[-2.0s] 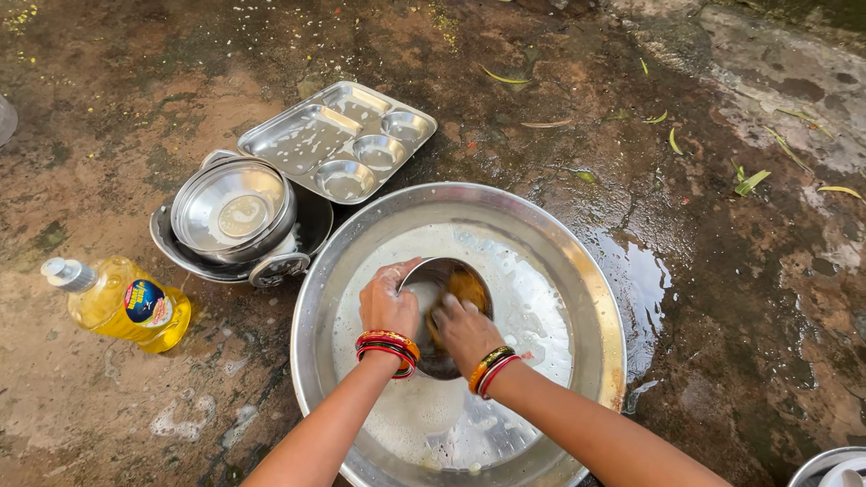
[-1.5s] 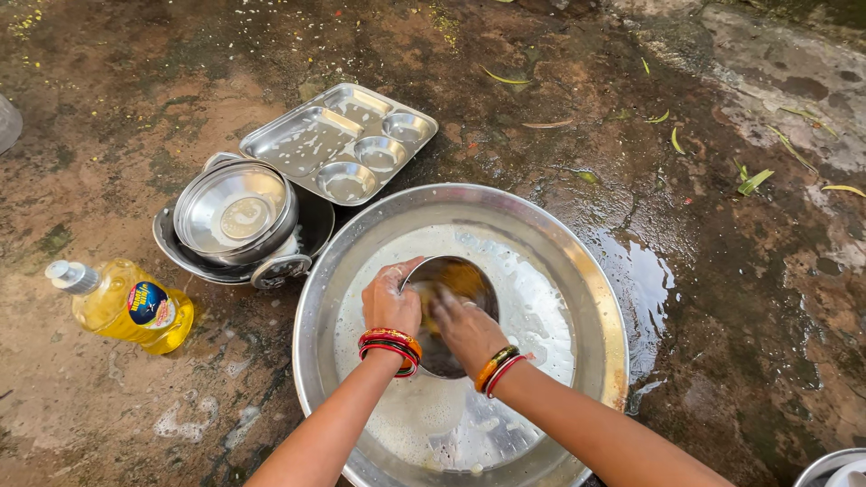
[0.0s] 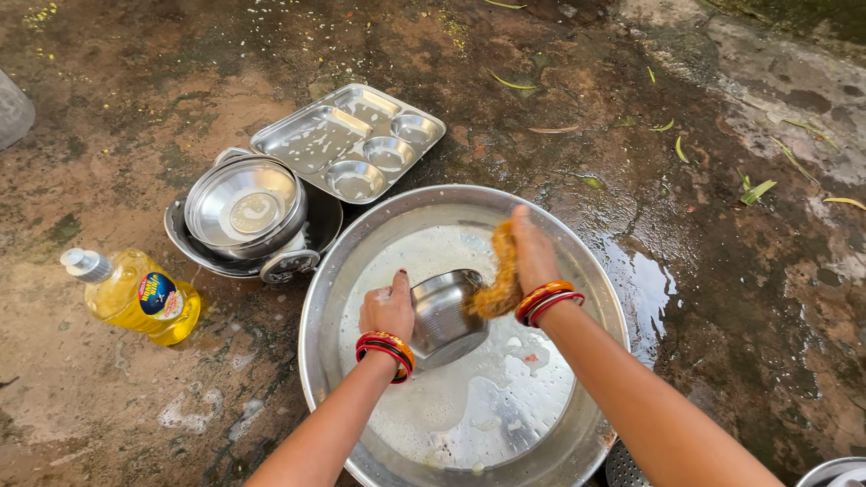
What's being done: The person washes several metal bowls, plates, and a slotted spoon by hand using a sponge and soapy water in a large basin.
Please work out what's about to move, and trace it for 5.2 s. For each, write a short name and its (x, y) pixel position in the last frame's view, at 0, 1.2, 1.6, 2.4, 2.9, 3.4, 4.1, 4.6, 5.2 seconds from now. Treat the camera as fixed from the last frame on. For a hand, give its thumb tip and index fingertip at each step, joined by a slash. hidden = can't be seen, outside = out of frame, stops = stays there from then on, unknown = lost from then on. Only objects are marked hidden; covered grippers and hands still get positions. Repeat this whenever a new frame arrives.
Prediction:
small steel bowl: (444, 319) (427, 328) (421, 322) (422, 326) (422, 328) (425, 309) (417, 312) (424, 328) (420, 322)
orange-yellow scrubbing sponge: (501, 275) (433, 322) (433, 316) (467, 312) (449, 320) (475, 291) (464, 294) (438, 324) (465, 306)
left hand: (401, 271)/(407, 311) (403, 276)/(406, 311) (403, 268)/(406, 306) (378, 271)/(379, 326) (393, 276)/(404, 317) (374, 265)/(388, 306) (367, 271)/(382, 309) (402, 280)/(403, 315) (375, 283)/(389, 322)
right hand: (521, 209)/(503, 233) (422, 274)/(436, 288) (420, 271)/(435, 279) (430, 259)/(435, 268) (432, 261)/(438, 266) (437, 244)/(440, 251) (426, 244)/(428, 256) (425, 267)/(434, 269) (431, 250)/(436, 258)

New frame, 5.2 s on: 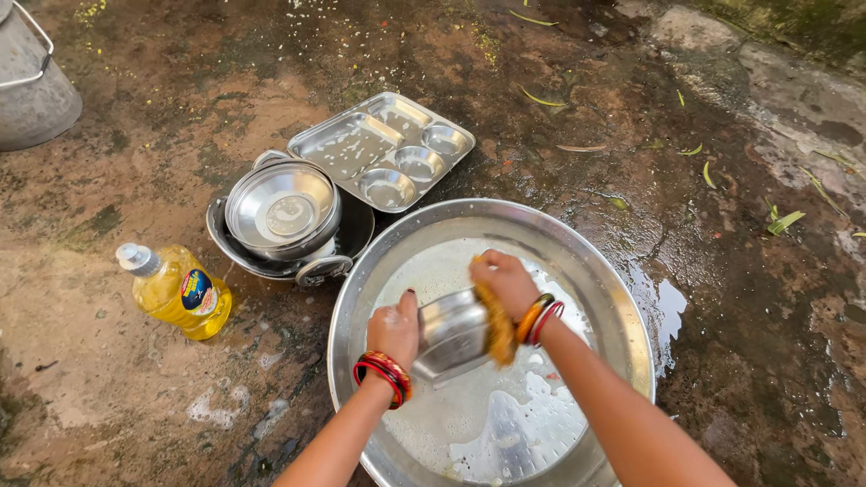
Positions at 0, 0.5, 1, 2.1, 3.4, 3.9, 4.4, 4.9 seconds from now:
small steel bowl: (451, 334) (437, 335) (445, 324) (454, 342) (459, 335) (444, 327) (448, 316) (417, 307)
orange-yellow scrubbing sponge: (497, 322) (431, 315) (459, 323) (461, 328) (466, 322) (491, 299) (513, 255) (465, 273)
left hand: (410, 292)/(420, 332) (397, 289)/(420, 328) (419, 290)/(412, 288) (429, 293)/(437, 330) (441, 280)/(441, 316) (385, 310)/(405, 322) (397, 273)/(404, 316) (431, 322)/(406, 330)
right hand: (466, 264)/(470, 272) (442, 279)/(446, 282) (447, 271)/(458, 286) (450, 304)/(456, 295) (458, 272)/(468, 288) (483, 266)/(485, 278) (500, 256)/(514, 266) (461, 322)/(453, 294)

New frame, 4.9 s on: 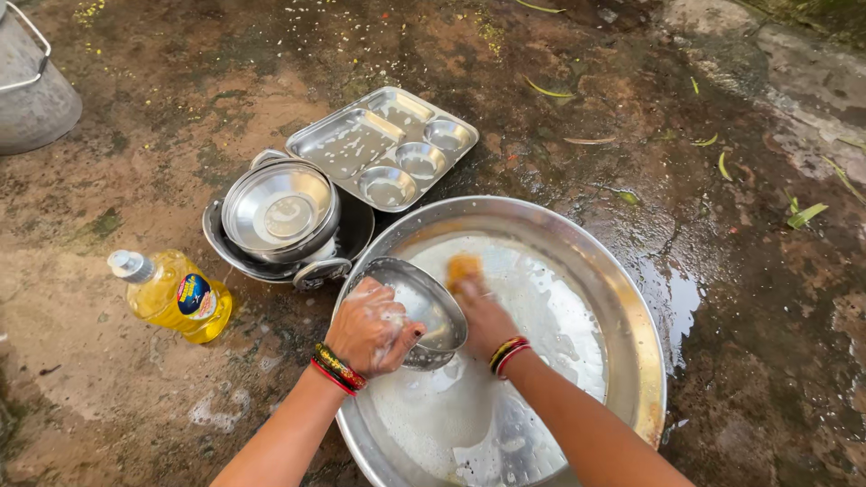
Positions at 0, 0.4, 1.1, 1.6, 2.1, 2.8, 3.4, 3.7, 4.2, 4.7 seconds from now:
small steel bowl: (409, 313) (426, 310) (468, 300) (474, 298) (477, 287) (482, 307) stops
orange-yellow scrubbing sponge: (464, 272) (439, 298) (464, 294) hidden hidden (481, 315) (476, 297) (474, 306) (471, 298) (471, 308)
left hand: (423, 327)/(398, 336) (447, 342)/(419, 339) (452, 267)/(464, 251) (457, 270)/(469, 251) (459, 267)/(466, 235) (469, 291)/(484, 256) (458, 277)/(472, 246) (468, 272)/(478, 257) (459, 269)/(473, 250) (466, 265)/(472, 248)
right hand: (461, 322)/(452, 293) (457, 361)/(435, 320) (476, 348)/(470, 328) (453, 351)/(449, 335) (433, 337)/(444, 331) (487, 344)/(476, 333) (476, 350)/(473, 331) (492, 344)/(486, 332) (493, 341)/(491, 331) (489, 353)/(478, 336)

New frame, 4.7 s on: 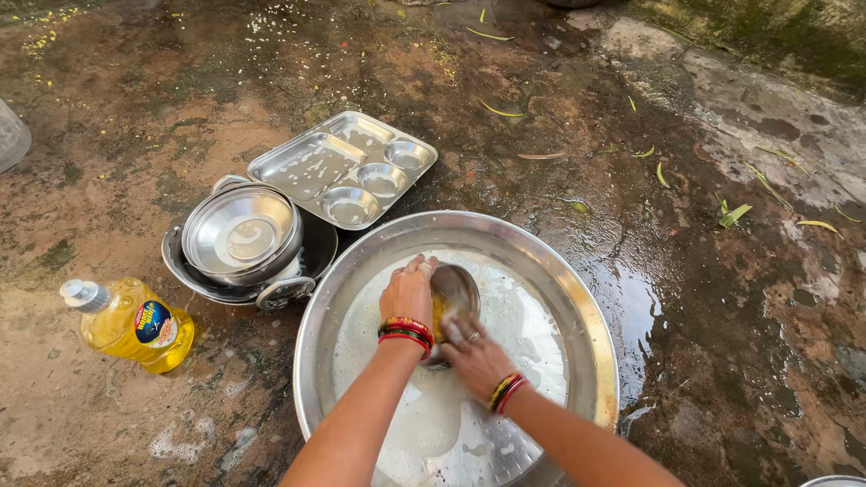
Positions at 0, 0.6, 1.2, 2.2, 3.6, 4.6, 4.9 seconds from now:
small steel bowl: (441, 314) (439, 311) (431, 321) (439, 314) (447, 322) (437, 295) (427, 315)
orange-yellow scrubbing sponge: (437, 317) (433, 321) (430, 325) (420, 362) hidden hidden (430, 314)
left hand: (428, 274)/(433, 257) (421, 278)/(427, 268) (417, 282)/(425, 271) (422, 280)/(434, 263) (437, 285)/(447, 269) (401, 285)/(406, 247) (393, 295)/(407, 262)
right hand: (456, 360)/(445, 344) (413, 374)/(415, 375) (451, 367)/(445, 354) (445, 372)/(418, 351) (432, 320)/(423, 300) (418, 357)/(418, 344) (462, 348)/(453, 337)

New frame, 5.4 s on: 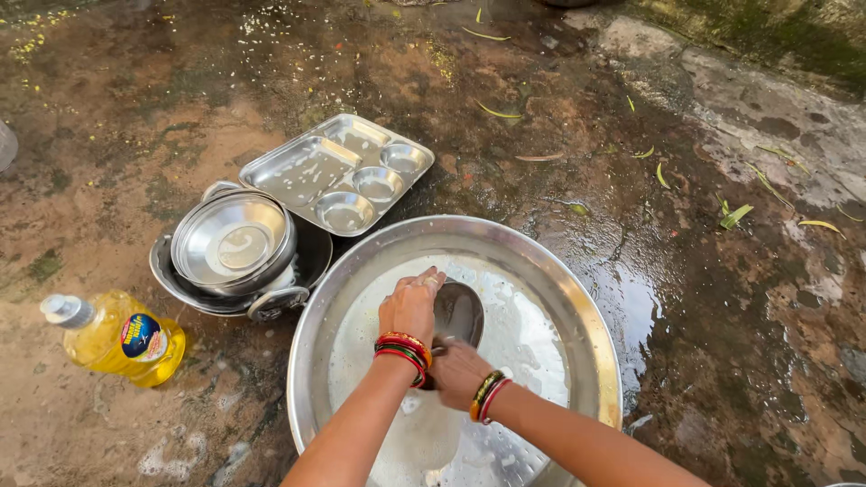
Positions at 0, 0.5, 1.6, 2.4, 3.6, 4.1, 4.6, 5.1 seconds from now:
small steel bowl: (448, 327) (450, 329) (440, 334) (439, 303) (217, 238) stops
orange-yellow scrubbing sponge: hidden hidden (503, 300) (455, 379) (482, 345) (646, 392) (645, 447) (627, 306)
metal slotted spoon: hidden hidden hidden hidden hidden outside outside (611, 419)
left hand: (432, 291)/(442, 277) (434, 286)/(444, 272) (423, 394)/(429, 378) (370, 284)/(385, 320) (354, 243)/(351, 222) (581, 356)/(585, 352) (622, 394)/(636, 378) (603, 308)/(624, 315)
right hand: (443, 378)/(430, 371) (439, 333)/(452, 310) (506, 280)/(491, 274) (452, 312)/(433, 332) (471, 329)/(469, 330) (630, 391)/(631, 384) (650, 466)/(655, 428) (618, 314)/(633, 289)

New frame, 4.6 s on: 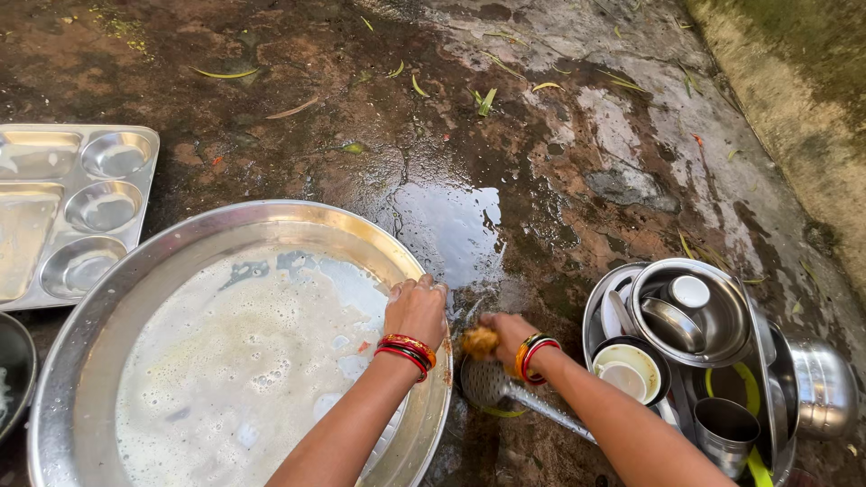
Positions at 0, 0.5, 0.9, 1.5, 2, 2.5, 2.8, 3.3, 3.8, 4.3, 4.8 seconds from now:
orange-yellow scrubbing sponge: (479, 341) (401, 236) (159, 352) (120, 391) (130, 393) (170, 426) (253, 284) (70, 410) (104, 411) (114, 412) (128, 408)
metal slotted spoon: (525, 399) (439, 338) (255, 369) (301, 370) (299, 380) (283, 377) (245, 404) (293, 373) (285, 359) stops
left hand: (435, 314)/(442, 293) (376, 250)/(402, 245) (140, 324)/(196, 298) (76, 377)/(157, 335) (107, 377)/(158, 337) (71, 397)/(117, 372) (35, 439)/(94, 399) (77, 390)/(125, 352) (98, 379)/(151, 347) (101, 396)/(146, 372) (103, 394)/(159, 363)
right hand: (487, 354)/(481, 320) (395, 248)/(400, 217) (182, 372)/(160, 323) (156, 410)/(122, 387) (159, 407)/(131, 392) (195, 434)/(157, 414) (252, 320)/(242, 272) (134, 428)/(106, 410) (159, 424)/(131, 408) (163, 420)/(135, 410) (168, 409)/(134, 406)

